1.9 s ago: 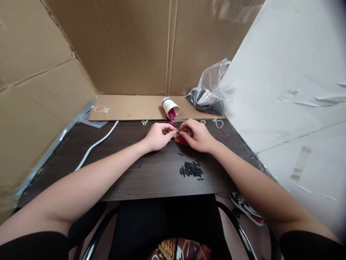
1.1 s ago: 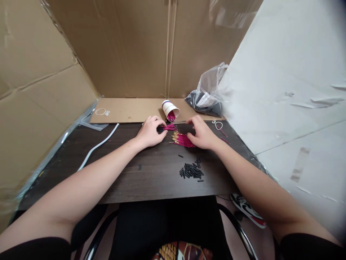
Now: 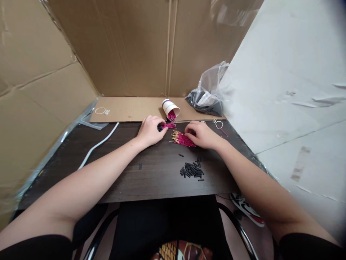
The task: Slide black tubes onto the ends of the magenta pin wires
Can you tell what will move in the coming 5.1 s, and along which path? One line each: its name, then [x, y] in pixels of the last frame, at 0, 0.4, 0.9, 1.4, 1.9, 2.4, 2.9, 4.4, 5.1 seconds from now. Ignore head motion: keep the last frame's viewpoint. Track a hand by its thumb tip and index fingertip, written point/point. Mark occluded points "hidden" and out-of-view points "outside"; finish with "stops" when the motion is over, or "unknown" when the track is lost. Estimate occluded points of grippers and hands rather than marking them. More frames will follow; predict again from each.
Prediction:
magenta pin wire: hidden [185, 130] [184, 127] [183, 127] [182, 130] [181, 129] [180, 130] [180, 130] [168, 125]
short black tube: [181, 155] [181, 154] [182, 153] [176, 126] [176, 129] [176, 129] [177, 130] [176, 130] [160, 126]
left hand: [167, 127]/[165, 126] [183, 153]/[186, 147] [183, 152]/[182, 155] [174, 129]/[175, 127] [174, 129]/[175, 128] [175, 130]/[176, 130] [176, 132]/[177, 132] [176, 131]/[175, 131] [161, 126]/[161, 128]
right hand: [187, 134]/[187, 135] [187, 130]/[188, 132] [186, 127]/[184, 129] [185, 128]/[185, 129] [185, 130]/[185, 131] [184, 130]/[185, 132] [183, 131]/[183, 134] [182, 132]/[181, 128] [178, 143]/[180, 142]

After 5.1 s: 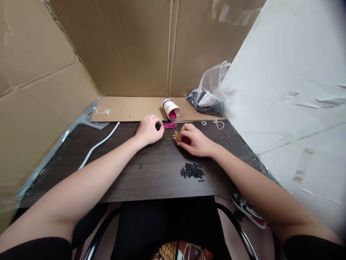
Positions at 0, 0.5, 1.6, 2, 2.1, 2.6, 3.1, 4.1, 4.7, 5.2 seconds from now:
magenta pin wire: hidden hidden [184, 132] [183, 127] [182, 127] [182, 127] [181, 130] [180, 130] [180, 131] [170, 125]
short black tube: hidden hidden [181, 151] [174, 126] [174, 126] [174, 126] [175, 129] [176, 129] [176, 130] [162, 127]
left hand: [162, 127]/[162, 129] [181, 154]/[178, 152] [181, 154]/[179, 152] [173, 129]/[175, 127] [173, 129]/[175, 127] [173, 129]/[174, 128] [174, 132]/[176, 131] [175, 133]/[176, 133] [175, 133]/[176, 133] [164, 126]/[163, 128]
right hand: [178, 144]/[180, 143] [180, 143]/[180, 145] [186, 131]/[186, 133] [186, 128]/[184, 126] [186, 128]/[183, 129] [186, 128]/[184, 130] [185, 129]/[183, 132] [185, 130]/[181, 133] [184, 132]/[181, 134] [193, 128]/[193, 125]

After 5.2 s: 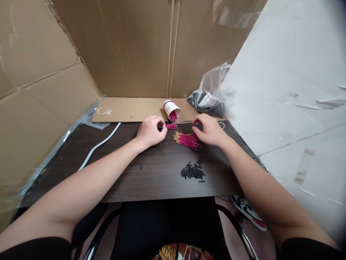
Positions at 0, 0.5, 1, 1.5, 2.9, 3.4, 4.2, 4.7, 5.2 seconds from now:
magenta pin wire: hidden hidden [184, 136] [184, 132] [183, 131] [182, 132] [182, 133] [181, 133] [172, 125]
short black tube: hidden hidden hidden [189, 163] [178, 132] [178, 133] [178, 133] [179, 133] [163, 126]
left hand: [164, 127]/[164, 128] [162, 128]/[161, 130] [184, 160]/[187, 157] [187, 164]/[189, 165] [176, 133]/[178, 133] [177, 135]/[179, 135] [177, 135]/[179, 136] [178, 135]/[180, 136] [165, 125]/[165, 127]
right hand: [194, 128]/[194, 126] [186, 137]/[188, 136] [187, 136]/[187, 138] [187, 133]/[187, 135] [186, 131]/[186, 133] [184, 133]/[184, 135] [183, 133]/[183, 136] [183, 134]/[182, 136] [190, 129]/[191, 117]

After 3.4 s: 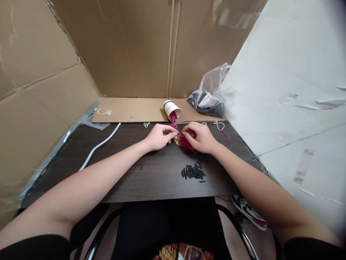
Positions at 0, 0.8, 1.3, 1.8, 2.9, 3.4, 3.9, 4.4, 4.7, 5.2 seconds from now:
magenta pin wire: [182, 132] [182, 133] [182, 134] [172, 125] hidden hidden hidden hidden hidden hidden
magenta pin wire: hidden hidden hidden hidden hidden [185, 135] [188, 129] stops
short black tube: [178, 133] [178, 133] [179, 134] [163, 126] hidden hidden hidden hidden hidden hidden
short black tube: hidden hidden hidden hidden hidden hidden [190, 169] [188, 162] [175, 129] [176, 129]
left hand: [177, 135]/[179, 135] [177, 135]/[180, 136] [178, 136]/[180, 137] [166, 125]/[165, 127] [187, 168]/[193, 161] [189, 165]/[190, 165] [188, 169]/[192, 170] [188, 162]/[187, 163] [175, 130]/[173, 131] [174, 130]/[173, 131]
right hand: [184, 133]/[184, 136] [183, 133]/[183, 136] [183, 134]/[182, 136] [190, 129]/[191, 117] [186, 136]/[186, 137] [187, 136]/[187, 139] [188, 129]/[187, 130] [188, 129]/[185, 130] [187, 127]/[187, 129] [187, 130]/[187, 132]

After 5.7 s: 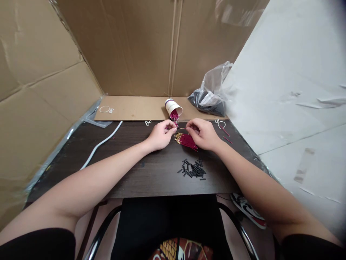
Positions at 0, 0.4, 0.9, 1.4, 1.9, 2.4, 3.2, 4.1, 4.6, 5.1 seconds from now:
magenta pin wire: [185, 129] [184, 131] [183, 132] [183, 131] [172, 124] [172, 124] hidden hidden hidden hidden
magenta pin wire: hidden hidden hidden hidden hidden hidden [187, 123] [185, 126] [184, 128] [184, 129]
short black tube: [177, 129] [178, 131] [179, 132] [180, 131] [163, 126] [164, 124] hidden hidden hidden hidden
short black tube: hidden hidden hidden hidden hidden hidden [187, 155] [178, 126] stops
left hand: [176, 129]/[175, 130] [177, 132]/[177, 132] [178, 133]/[178, 134] [178, 132]/[178, 133] [165, 126]/[165, 127] [166, 127]/[167, 123] [185, 157]/[188, 157] [178, 129]/[179, 130] stops
right hand: [188, 128]/[188, 131] [186, 130]/[186, 132] [185, 131]/[186, 133] [185, 132]/[184, 130] [186, 136]/[187, 135] [186, 136]/[185, 138] [190, 124]/[188, 126] [187, 128]/[188, 129] [187, 129]/[186, 131] [187, 131]/[186, 132]

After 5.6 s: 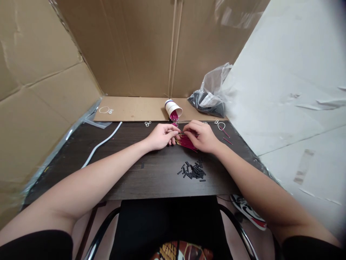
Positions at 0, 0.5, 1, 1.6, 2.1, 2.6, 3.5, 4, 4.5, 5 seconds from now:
magenta pin wire: [183, 131] [183, 132] [183, 132] [183, 132] [180, 126] [171, 126] hidden hidden hidden hidden
short black tube: [180, 131] [180, 131] [180, 131] [179, 131] [173, 126] [163, 127] hidden hidden hidden hidden
short black tube: hidden hidden hidden hidden hidden hidden hidden [186, 161] [184, 160] [179, 127]
left hand: [178, 133]/[181, 133] [178, 132]/[181, 133] [178, 133]/[181, 134] [178, 133]/[180, 133] [173, 128]/[173, 130] [164, 127]/[163, 128] [188, 165]/[189, 165] [186, 161]/[186, 163] [185, 156]/[183, 159] [177, 129]/[179, 128]
right hand: [186, 131]/[184, 134] [186, 132]/[183, 134] [185, 133]/[184, 135] [184, 133]/[183, 135] [188, 134]/[186, 122] [188, 137]/[189, 137] [186, 132]/[187, 134] [185, 132]/[186, 134] [186, 132]/[186, 134] [187, 130]/[188, 132]

